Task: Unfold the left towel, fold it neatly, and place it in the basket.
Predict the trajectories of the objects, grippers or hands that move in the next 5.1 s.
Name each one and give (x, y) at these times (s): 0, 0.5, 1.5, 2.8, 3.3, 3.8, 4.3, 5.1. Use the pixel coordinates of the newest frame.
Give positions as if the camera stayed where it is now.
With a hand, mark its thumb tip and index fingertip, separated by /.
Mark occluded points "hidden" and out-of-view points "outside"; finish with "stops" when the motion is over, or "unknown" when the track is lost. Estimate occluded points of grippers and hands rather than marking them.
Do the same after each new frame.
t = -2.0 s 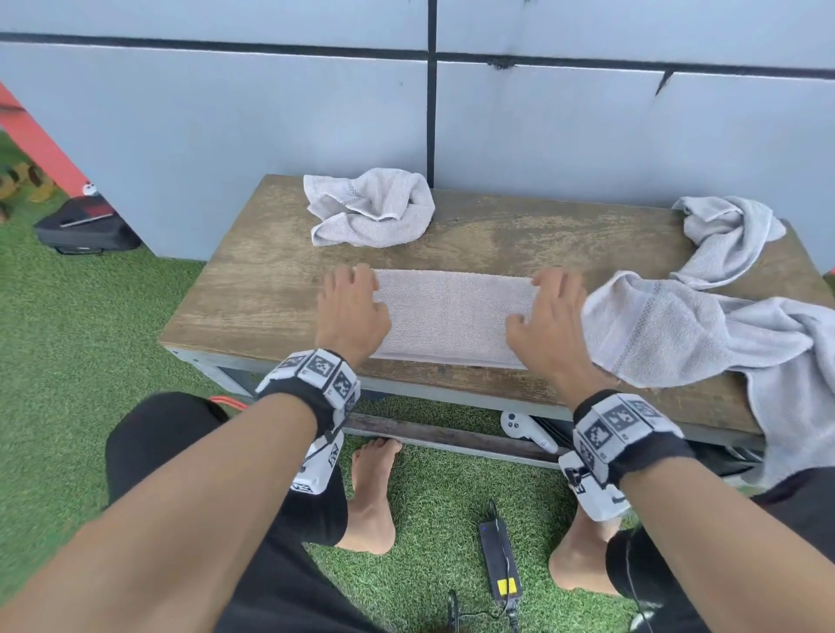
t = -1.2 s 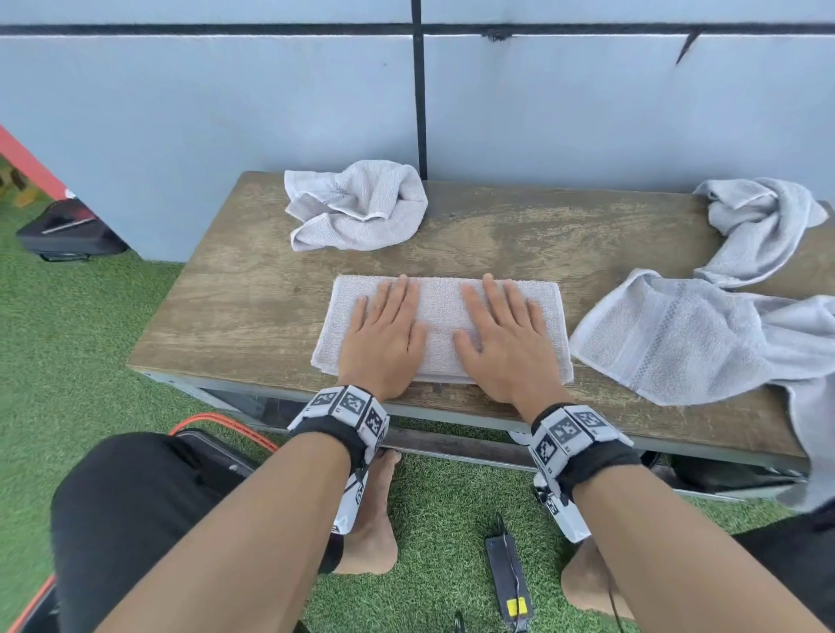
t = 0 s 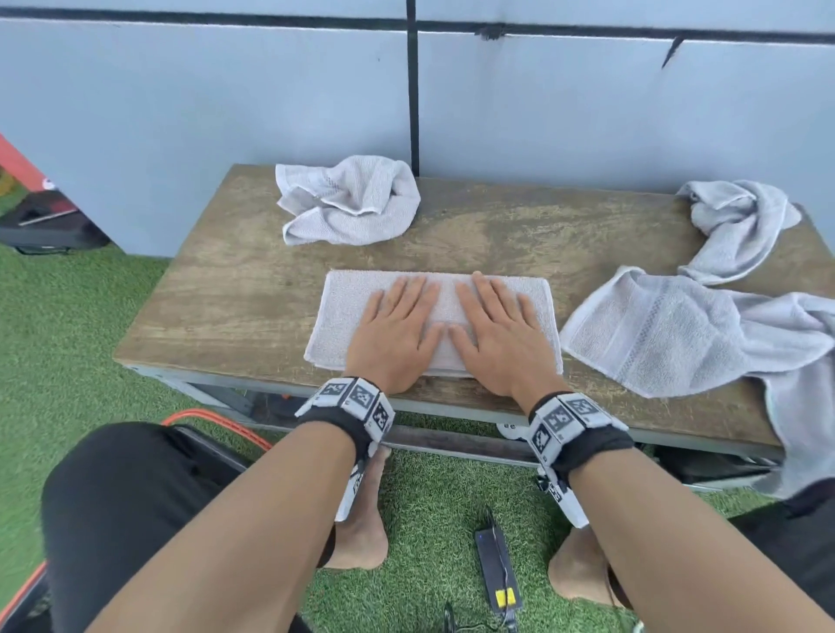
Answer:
light grey towel with checkered stripe: (436, 322) (433, 322) (438, 323) (462, 346) (470, 359) (478, 361) (486, 341) (484, 339)
left hand: (436, 321)/(432, 281) (398, 315)/(386, 276) (380, 324)/(345, 290) (370, 424)/(401, 352) (420, 341)/(410, 379) (432, 320)/(417, 354) (447, 280)/(436, 308) (448, 276)/(443, 282)
right hand: (454, 323)/(463, 282) (455, 325)/(477, 278) (469, 372)/(495, 391) (457, 414)/(447, 388) (512, 346)/(536, 385) (514, 341)/(512, 351) (518, 310)/(534, 321) (531, 290)/(543, 310)

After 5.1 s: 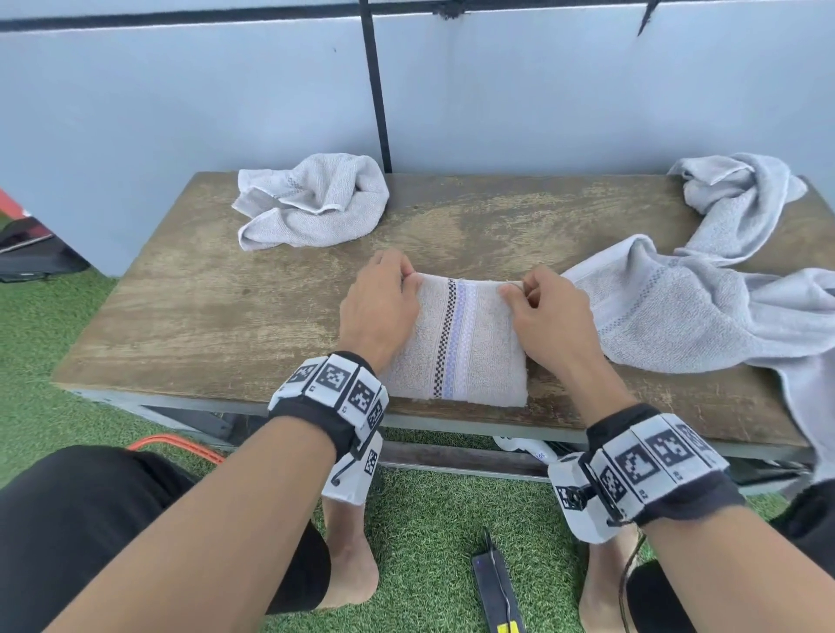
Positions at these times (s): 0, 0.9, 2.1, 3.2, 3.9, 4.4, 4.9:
light grey towel with checkered stripe: (459, 339) (457, 343) (438, 411) hidden outside (94, 561) (168, 546)
left hand: (415, 272)/(410, 279) (451, 313)/(450, 277) (419, 366)/(367, 390) outside outside (94, 568)/(96, 575) (170, 551)/(158, 566)
right hand: (507, 282)/(523, 304) (461, 331)/(463, 291) (467, 348)/(480, 340) (17, 113)/(50, 96) outside (108, 516)/(101, 515) (174, 531)/(176, 518)

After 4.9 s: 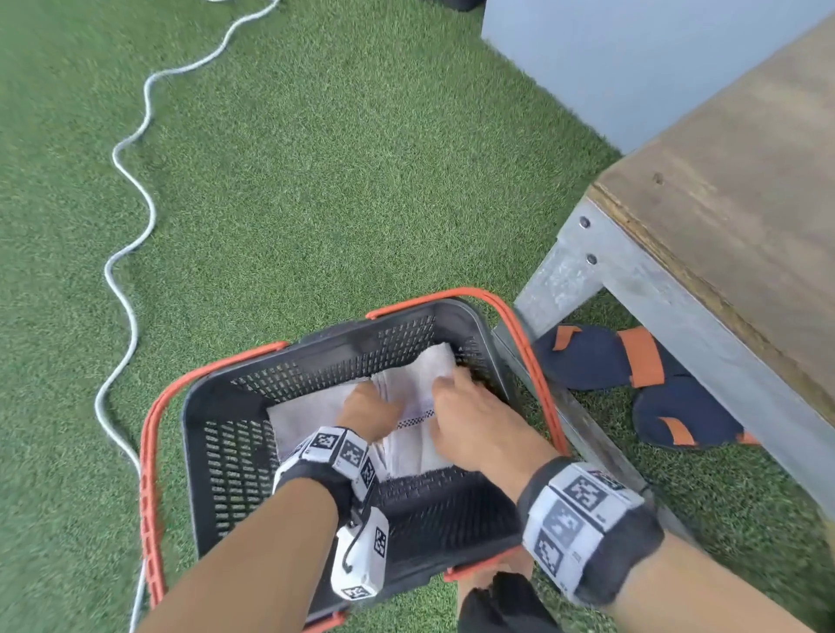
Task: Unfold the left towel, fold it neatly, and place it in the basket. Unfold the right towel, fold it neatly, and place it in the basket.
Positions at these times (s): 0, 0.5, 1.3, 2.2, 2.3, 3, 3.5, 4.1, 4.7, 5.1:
light grey towel with checkered stripe: (415, 411) (408, 408) (424, 410) (284, 604) (284, 604) hidden hidden hidden hidden hidden
left hand: (400, 404)/(375, 397) (373, 407)/(348, 397) (394, 442)/(408, 411) (546, 334)/(523, 337) (654, 327)/(616, 337) unknown
right hand: (443, 418)/(444, 398) (441, 442)/(442, 427) (454, 472)/(461, 464) (719, 428)/(681, 410) outside unknown

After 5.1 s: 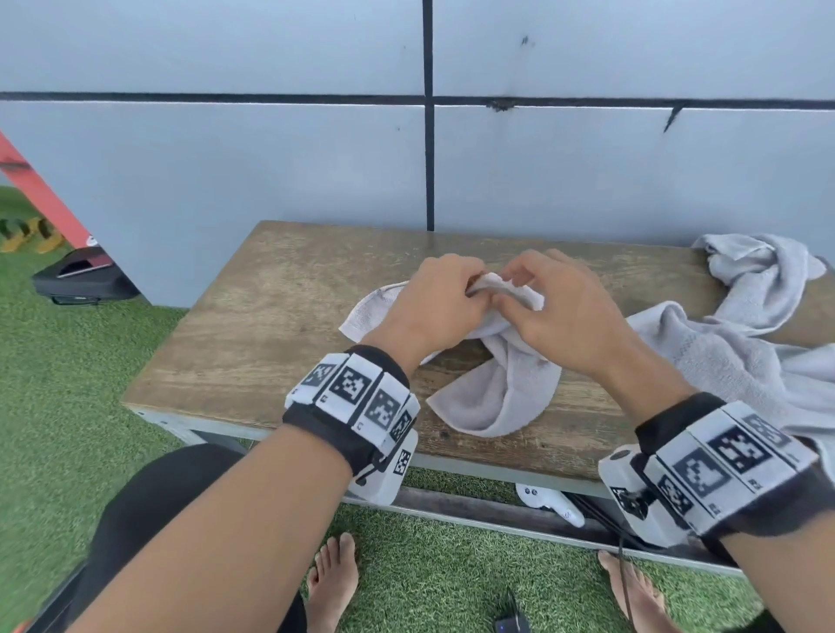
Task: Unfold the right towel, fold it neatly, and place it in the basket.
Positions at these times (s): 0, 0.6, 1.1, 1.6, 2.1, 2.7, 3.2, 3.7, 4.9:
light grey towel with checkered stripe: (485, 352) (502, 354) (513, 335) (504, 351) (493, 354) (501, 365) (495, 386) (489, 126) (480, 233)
left hand: (478, 292)/(462, 302) (488, 295)/(481, 309) (409, 288)/(404, 304) (454, 316)/(471, 326) (460, 330)/(450, 337) (457, 334)/(447, 353) (481, 369)/(445, 380) (471, 135)/(447, 161) (360, 209)/(363, 220)
right hand: (496, 294)/(501, 284) (517, 295)/(521, 304) (609, 270)/(608, 291) (577, 302)/(568, 314) (534, 361)/(538, 381) (544, 333)/(538, 341) (533, 368)/(541, 387) (541, 117)/(528, 129) (602, 245)/(611, 257)

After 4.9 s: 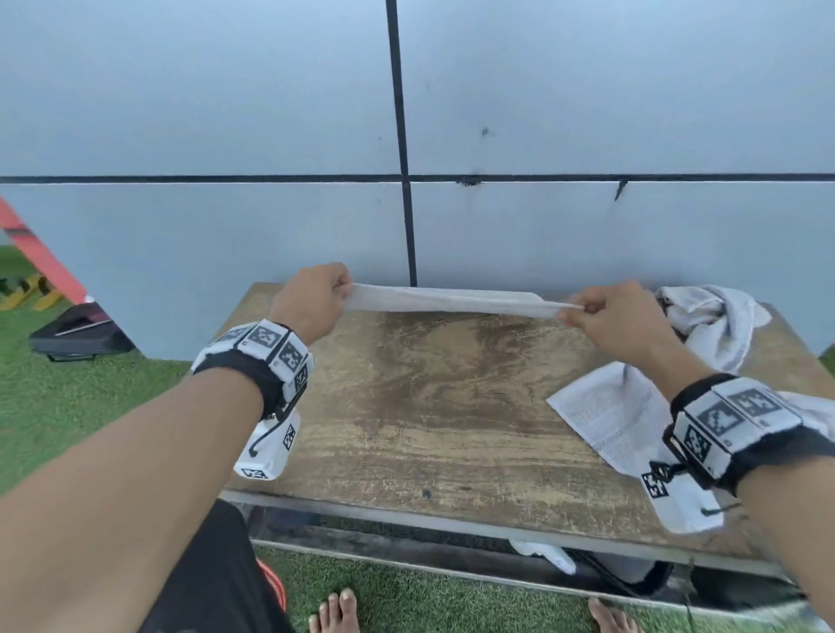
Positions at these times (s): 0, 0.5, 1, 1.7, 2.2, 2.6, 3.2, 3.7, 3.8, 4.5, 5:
light grey towel with checkered stripe: (454, 300) (466, 358) (464, 406) (459, 466) (459, 396) (462, 407) (457, 408) (469, 431) stops
left hand: (344, 285)/(347, 293) (319, 345)/(327, 355) (294, 369)/(308, 384) (312, 394)/(317, 406) (358, 304)/(364, 313) (376, 316)/(381, 315) (381, 357)/(378, 348) (504, 400)/(489, 380) (508, 399)/(497, 382) (506, 364)/(507, 361) (496, 365)/(494, 362)
right hand: (559, 313)/(567, 325) (603, 374)/(609, 391) (642, 400)/(634, 410) (601, 410)/(598, 422) (549, 303)/(555, 316) (531, 318)/(532, 317) (496, 355)/(502, 349) (502, 393)/(515, 372) (509, 390)/(521, 374) (523, 354)/(512, 356) (517, 350)/(505, 350)

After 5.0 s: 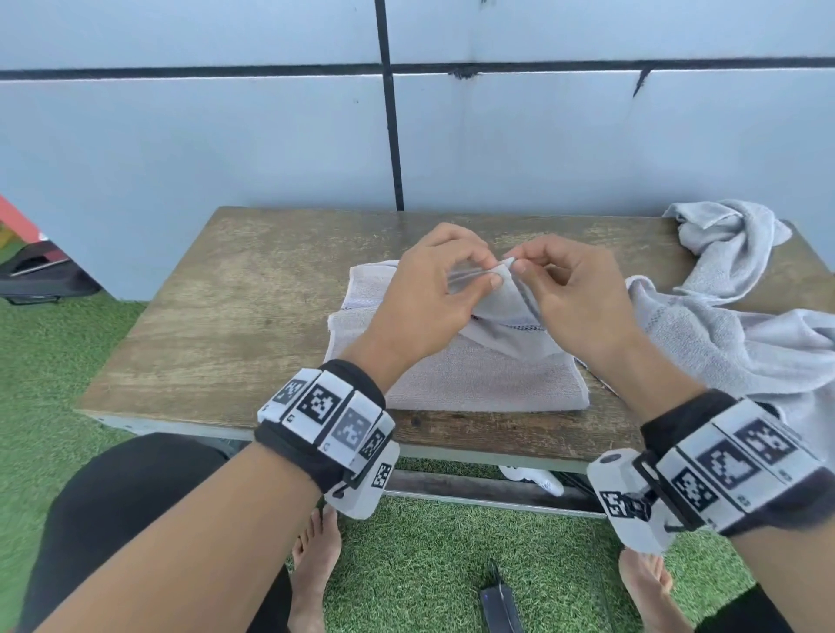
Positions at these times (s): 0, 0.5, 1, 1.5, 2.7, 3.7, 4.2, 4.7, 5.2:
light grey towel with checkered stripe: (463, 350) (465, 352) (469, 353) (473, 353) (477, 346) (474, 344) (467, 352) (470, 349) (452, 192)
left hand: (494, 280)/(492, 276) (497, 284)/(491, 277) (501, 287)/(495, 289) (504, 287)/(492, 295) (460, 312)/(454, 316) (335, 310)/(326, 313) (320, 313)/(308, 327) (315, 302)/(321, 299) (265, 56)/(276, 65)
right hand: (518, 263)/(505, 263) (519, 278)/(504, 275) (521, 281)/(508, 280) (505, 282)/(507, 282) (557, 264)/(555, 263) (619, 240)/(611, 244) (617, 253)/(610, 258) (630, 256)/(624, 259) (651, 25)/(649, 28)

